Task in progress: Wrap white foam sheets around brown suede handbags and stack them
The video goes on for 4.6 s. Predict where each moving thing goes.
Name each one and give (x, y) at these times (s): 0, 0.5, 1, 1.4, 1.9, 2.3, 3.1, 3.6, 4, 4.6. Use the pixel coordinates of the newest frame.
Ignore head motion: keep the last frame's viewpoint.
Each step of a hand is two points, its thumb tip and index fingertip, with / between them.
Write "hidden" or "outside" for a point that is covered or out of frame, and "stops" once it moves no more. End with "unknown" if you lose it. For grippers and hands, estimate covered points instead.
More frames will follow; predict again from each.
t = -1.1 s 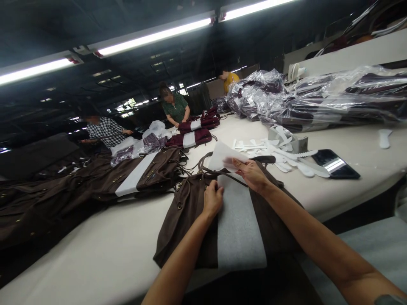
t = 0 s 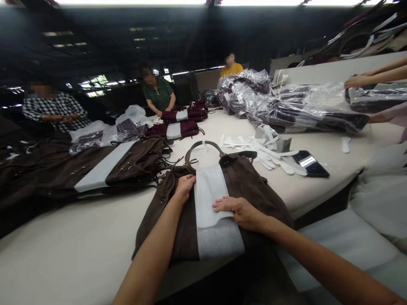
white foam sheet: (215, 208) (217, 210) (214, 208) (215, 208) (217, 206) (222, 195) (223, 193) (217, 199) (216, 188) (214, 185)
left hand: (202, 175)/(199, 178) (202, 174)/(199, 177) (192, 176)/(191, 165) (216, 200)/(214, 184) (217, 198)/(214, 182) (220, 190)/(213, 176) (222, 185)/(214, 172) (224, 190)/(212, 173) (222, 193)/(212, 175) (221, 194)/(212, 175)
right hand: (231, 213)/(212, 213) (230, 215)/(213, 218) (224, 222)/(214, 221) (226, 217)/(217, 216) (252, 273)/(247, 270) (251, 221)/(254, 222) (250, 221)/(249, 222) (248, 220)/(246, 225) (281, 132)/(286, 134) (287, 132)/(293, 136)

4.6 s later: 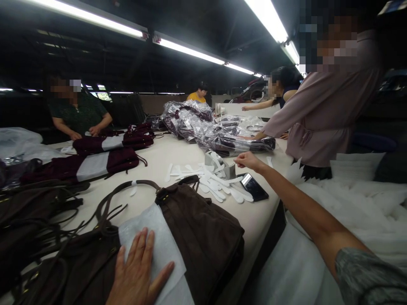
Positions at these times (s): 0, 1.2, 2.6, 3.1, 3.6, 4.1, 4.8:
white foam sheet: (156, 252) hidden (165, 259) (162, 259) (160, 269) (165, 271) (164, 265)
piece of clear tape: (235, 161) (164, 282) (173, 289) stops
piece of clear tape: hidden hidden hidden hidden (236, 178) (165, 283) (156, 295)
right hand: (231, 161)/(236, 164) (159, 289)/(169, 290) (232, 154)/(235, 159) (227, 160)/(230, 161) (238, 176)/(240, 180) (156, 295)/(166, 293) outside/(152, 295)

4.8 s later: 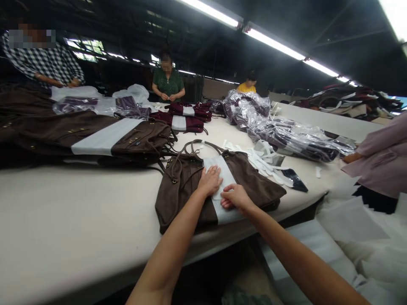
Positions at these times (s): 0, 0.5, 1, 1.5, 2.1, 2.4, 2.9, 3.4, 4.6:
brown suede handbag: (218, 188) (218, 188) (218, 188) (218, 188) (218, 188) (229, 189) (226, 187) (226, 186) (222, 186)
piece of clear tape: (238, 191) (238, 191) (238, 191) (238, 191) (238, 191) (236, 192) (233, 190) (234, 191) (230, 188)
piece of clear tape: (220, 196) (225, 205) hidden hidden (220, 195) (222, 195) (219, 191) (220, 192) (217, 191)
left hand: (222, 178)/(220, 169) (222, 179)/(220, 169) (221, 179)/(220, 170) (220, 180)/(219, 169) (214, 175)/(211, 167) (176, 188)/(164, 188) (171, 189)/(168, 196) (174, 195)/(182, 182) (177, 162)/(176, 166)
right hand: (221, 195)/(223, 191) (226, 211)/(233, 209) (220, 207)/(216, 193) (237, 204)/(233, 190) (262, 182)/(266, 182) (260, 184)/(264, 188) (262, 181)/(257, 181) (258, 184)/(248, 176) (246, 163)/(246, 169)

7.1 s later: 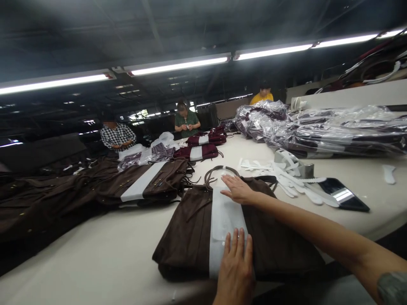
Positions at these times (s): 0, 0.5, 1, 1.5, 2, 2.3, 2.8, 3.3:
brown suede handbag: (229, 229) (229, 229) (226, 229) (220, 176) (204, 220) (214, 241) (220, 241) (224, 238)
white foam sheet: (228, 222) (228, 222) (228, 225) (223, 179) (205, 217) (202, 237) (212, 237) (211, 241)
left hand: (251, 260)/(251, 236) (250, 250)/(250, 233) (244, 254)/(248, 235) (225, 162)/(224, 160) (163, 209)/(162, 206) (174, 255)/(178, 255) (192, 261)/(197, 252) (160, 277)/(157, 271)
right hand: (222, 192)/(221, 181) (212, 193)/(218, 191) (242, 191)/(239, 186) (276, 232)/(265, 221) (260, 183)/(250, 184) (231, 192)/(233, 191) (211, 202)/(209, 193) (220, 232)/(213, 220)

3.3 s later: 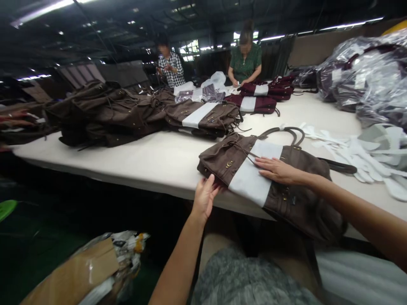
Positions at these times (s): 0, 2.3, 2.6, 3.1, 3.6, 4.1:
brown suede handbag: (264, 176) (307, 138) (272, 63) (193, 111) stops
white foam sheet: (256, 172) (321, 151) (271, 65) (191, 111) (192, 112) (195, 112)
left hand: (212, 175)/(208, 173) (249, 91)/(244, 92) outside (166, 110)/(163, 110) (163, 111)/(157, 108) (158, 111)/(153, 107)

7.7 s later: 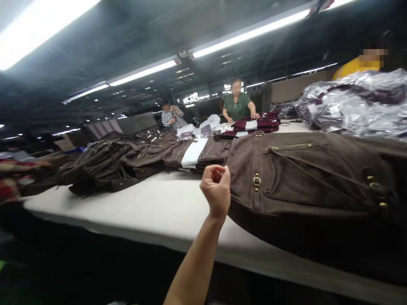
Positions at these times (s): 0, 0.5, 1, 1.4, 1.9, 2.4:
brown suede handbag: (312, 191) (295, 216) (281, 217) (277, 215) (283, 217) (283, 217)
left hand: (225, 171)/(223, 175) (222, 198)/(219, 205) (215, 189)/(214, 193) (219, 192)/(216, 194) (225, 150)/(217, 151) (222, 159)/(222, 159)

